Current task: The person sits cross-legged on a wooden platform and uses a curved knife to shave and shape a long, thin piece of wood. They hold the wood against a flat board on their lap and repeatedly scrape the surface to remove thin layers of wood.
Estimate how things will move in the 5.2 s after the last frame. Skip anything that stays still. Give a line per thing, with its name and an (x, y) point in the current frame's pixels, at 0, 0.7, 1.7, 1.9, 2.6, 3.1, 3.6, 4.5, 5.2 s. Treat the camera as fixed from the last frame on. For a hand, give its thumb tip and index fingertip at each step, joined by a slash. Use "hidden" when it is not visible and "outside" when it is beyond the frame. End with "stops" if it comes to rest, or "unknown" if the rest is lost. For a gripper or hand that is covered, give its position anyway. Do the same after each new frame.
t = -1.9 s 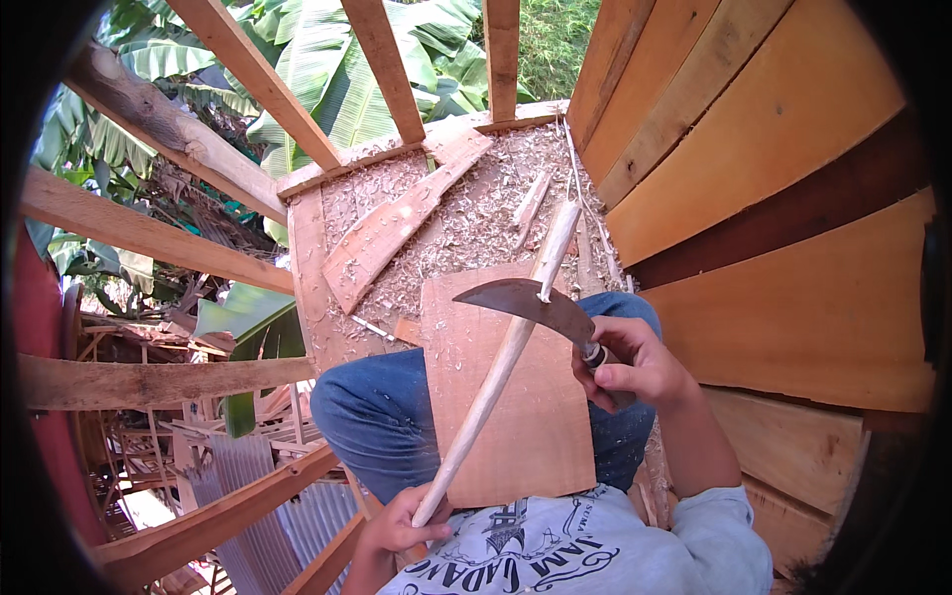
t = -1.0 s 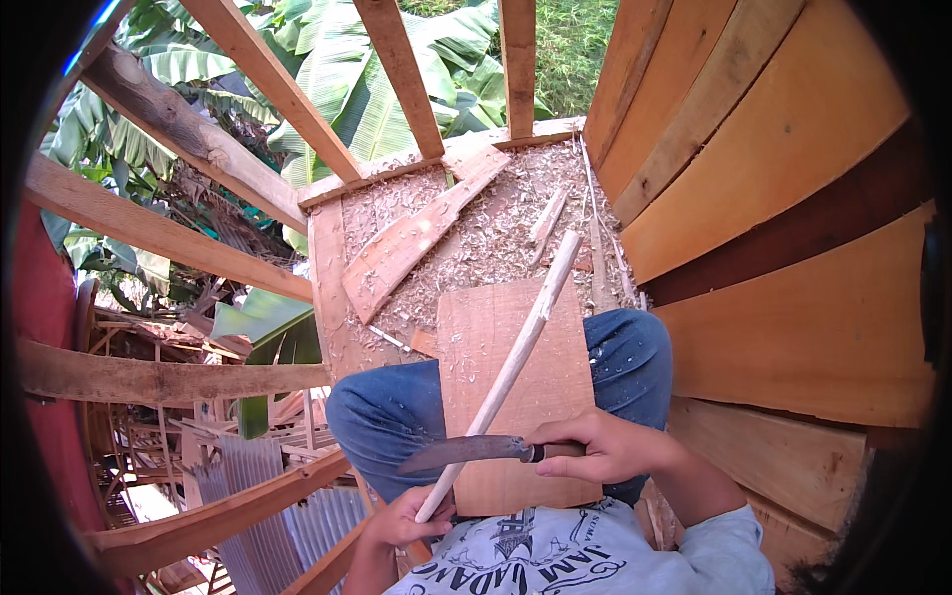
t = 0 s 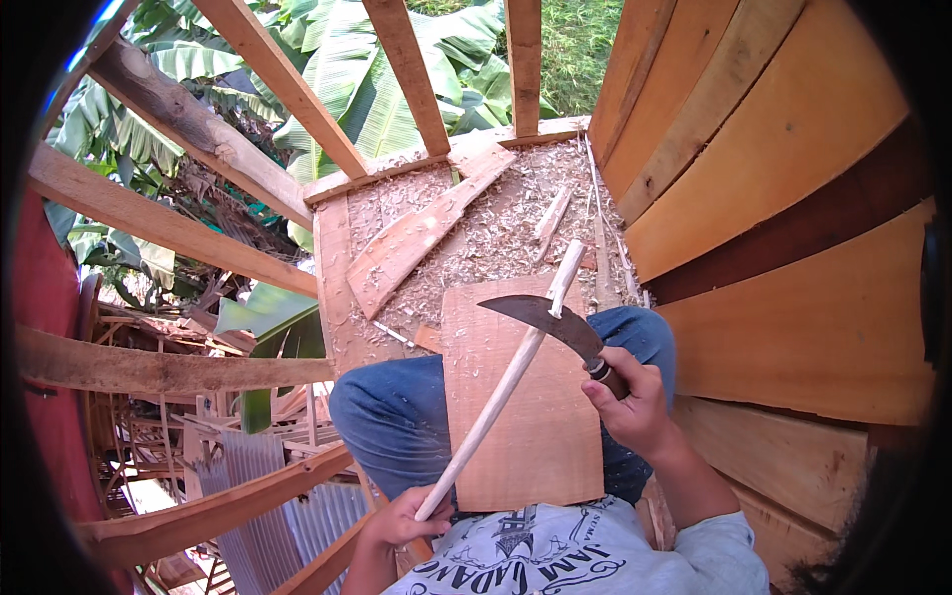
curved knife with dark handle: (567, 326) (575, 311) (582, 301) (581, 311) (578, 318) (585, 303) (514, 401) (531, 391) (588, 322)
left hand: (454, 528)/(438, 512) (457, 523)/(439, 508) (454, 525)/(432, 511) (457, 526)/(436, 511) (454, 529)/(438, 512) (454, 524)/(436, 509) (453, 526)/(436, 511) (454, 528)/(435, 514) (451, 505)/(448, 491)
right hand: (582, 383)/(587, 361) (602, 371)/(591, 359) (599, 385)/(588, 376) (604, 374)/(598, 362) (586, 384)/(593, 361) (604, 365)/(599, 350) (558, 430)/(553, 407) (594, 400)/(583, 380) (592, 371)/(597, 360)

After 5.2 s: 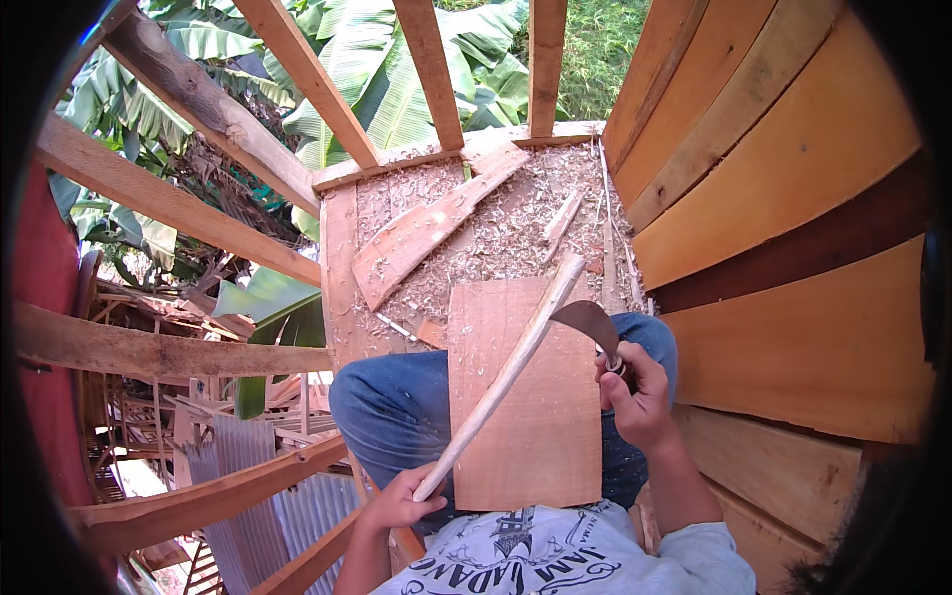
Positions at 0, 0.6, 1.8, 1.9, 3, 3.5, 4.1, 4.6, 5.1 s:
curved knife with dark handle: (597, 327) (543, 373) (538, 343) (539, 340) (514, 365) (515, 347) (488, 401) stops
long thin piece of wood: (507, 376) (501, 397) (499, 385) stops
left hand: (447, 503)/(445, 489) (445, 503)/(432, 497) (450, 494)/(441, 489) (451, 493)/(440, 487) stops
right hand: (598, 376)/(604, 366) (554, 391)/(591, 389) (543, 369)/(591, 375) (547, 357)/(594, 364) (521, 376)/(574, 369) (519, 358)/(569, 355) (502, 397)/(554, 381) (501, 394)/(557, 375) (507, 394)/(558, 372)

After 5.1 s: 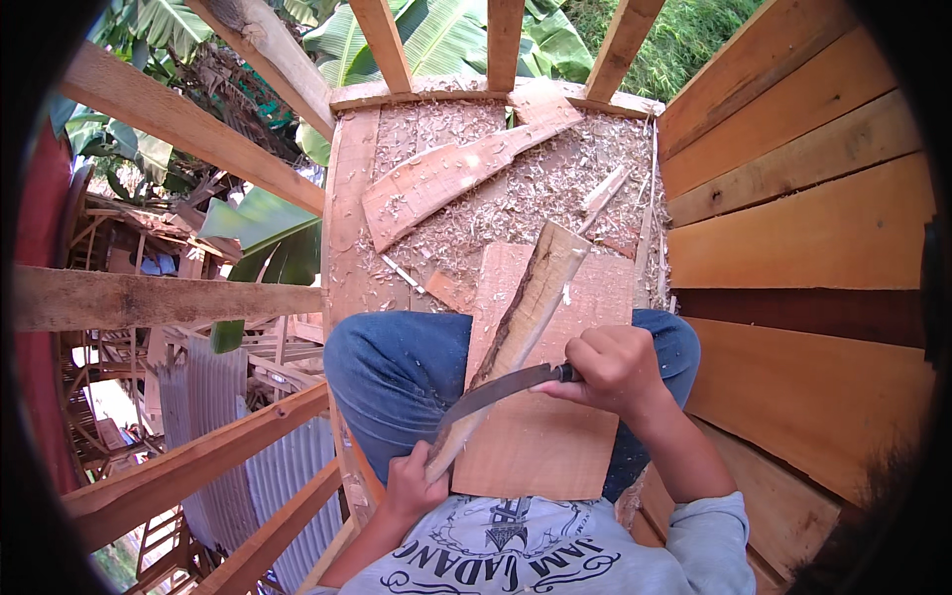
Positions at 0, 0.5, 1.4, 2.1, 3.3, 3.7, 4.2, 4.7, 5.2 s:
curved knife with dark handle: (516, 382) (509, 379) (553, 324) (547, 344) (571, 262) (696, 218) (559, 252) (521, 364) (723, 207)
long thin piece of wood: (509, 350) (497, 347) (495, 351) (492, 347) (474, 349) (467, 351) (466, 344) (495, 348) (492, 343)
right hand: (537, 380)/(595, 365) (530, 368)/(587, 357) (568, 344)/(618, 355) (560, 358)/(614, 366) (577, 281)/(634, 300) (685, 248)/(695, 285) (564, 269)/(620, 287) (536, 376)/(602, 368) (716, 236)/(713, 275)

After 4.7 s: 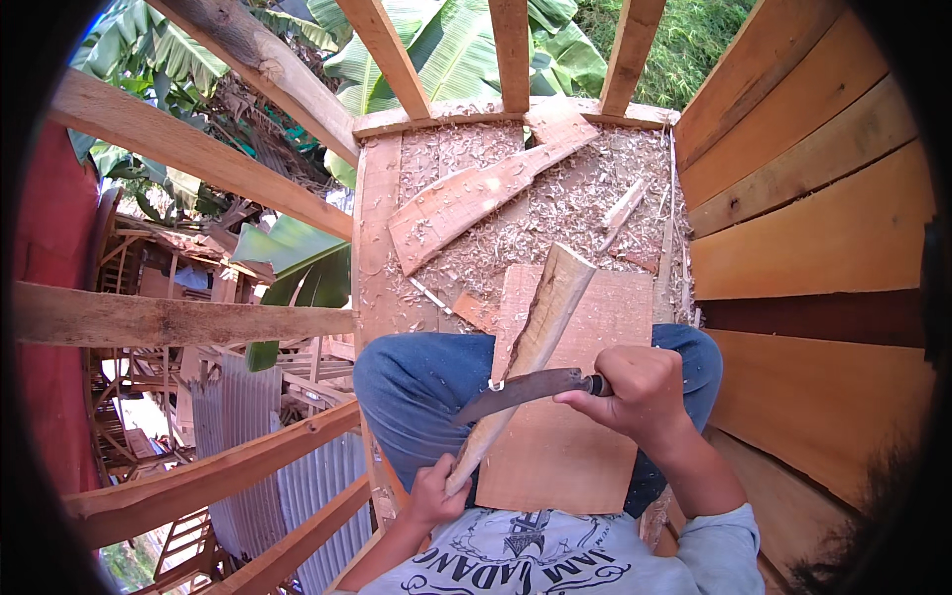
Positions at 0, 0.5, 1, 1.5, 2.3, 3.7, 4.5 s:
curved knife with dark handle: (541, 384) (738, 219) (673, 199) (666, 312) (631, 341) (655, 347) (546, 405)
long thin piece of wood: (522, 367) (520, 362) (537, 374) (532, 351) (540, 370) (564, 389) (524, 373)
left hand: (472, 478)/(461, 473) (468, 477)/(458, 475) (474, 477)/(463, 474) (475, 477)/(464, 470) (457, 465)/(460, 448) (454, 469)/(458, 451) (459, 487)/(450, 486)
right hand: (555, 395)/(620, 387) (731, 250)/(732, 290) (675, 225)/(697, 267) (656, 339)/(673, 365) (643, 399)/(634, 379) (662, 411)/(661, 380) (556, 425)/(588, 427)

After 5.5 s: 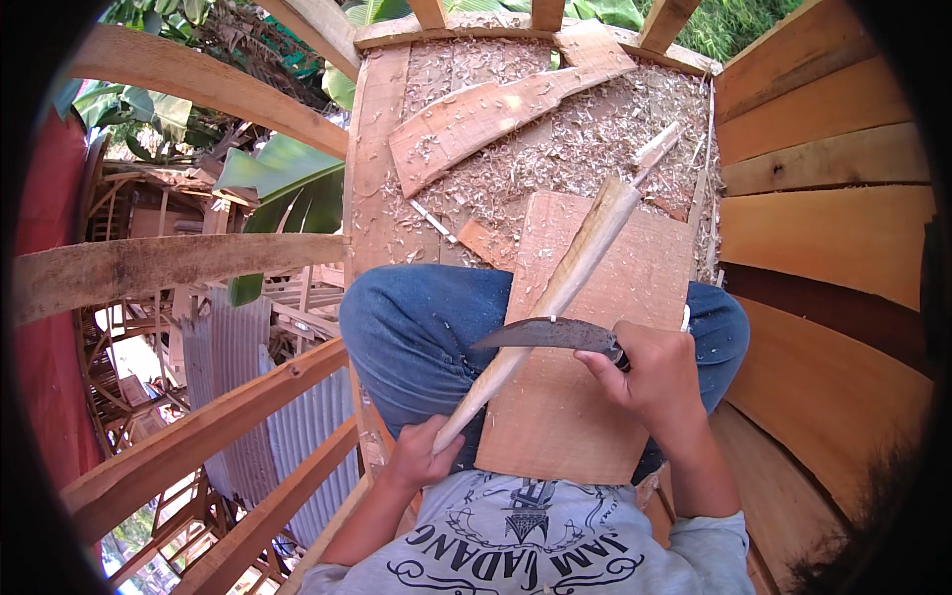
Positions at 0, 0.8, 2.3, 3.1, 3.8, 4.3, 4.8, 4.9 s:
curved knife with dark handle: (570, 335) (681, 232) (564, 292) (584, 249) (578, 246) (577, 249) (573, 241) (510, 346)
long thin piece of wood: (541, 317) (552, 324) (530, 298) (530, 298) (535, 296) stops
left hand: (461, 437)/(453, 433) (465, 434)/(455, 431) (465, 431)/(457, 427) (472, 426)/(461, 426) stops
right hand: (577, 356)/(621, 360) (697, 260)/(711, 304) (562, 317)/(624, 322) (579, 275)/(638, 286) (571, 278)/(624, 287) (570, 294)/(624, 292) (566, 281)/(620, 285) (531, 344)/(582, 333)

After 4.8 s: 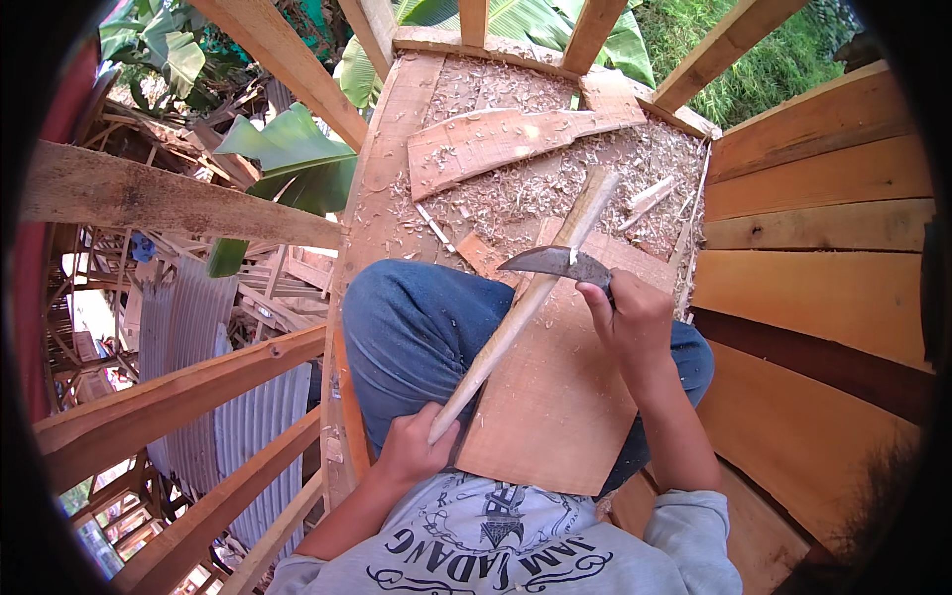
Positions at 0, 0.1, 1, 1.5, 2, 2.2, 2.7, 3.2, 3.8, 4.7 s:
curved knife with dark handle: (576, 265) (506, 351) (519, 334) (577, 274) (573, 282) (567, 285) (552, 307) (675, 242) (555, 323) (574, 313)
right hand: (566, 298)/(610, 308) (526, 351)/(572, 347) (528, 353)/(571, 346) (577, 293)/(619, 306) (610, 348)/(601, 321) (591, 348)/(597, 316) (594, 363)/(585, 340) (664, 317)/(639, 314) (592, 387)/(585, 366) (599, 385)/(595, 359)

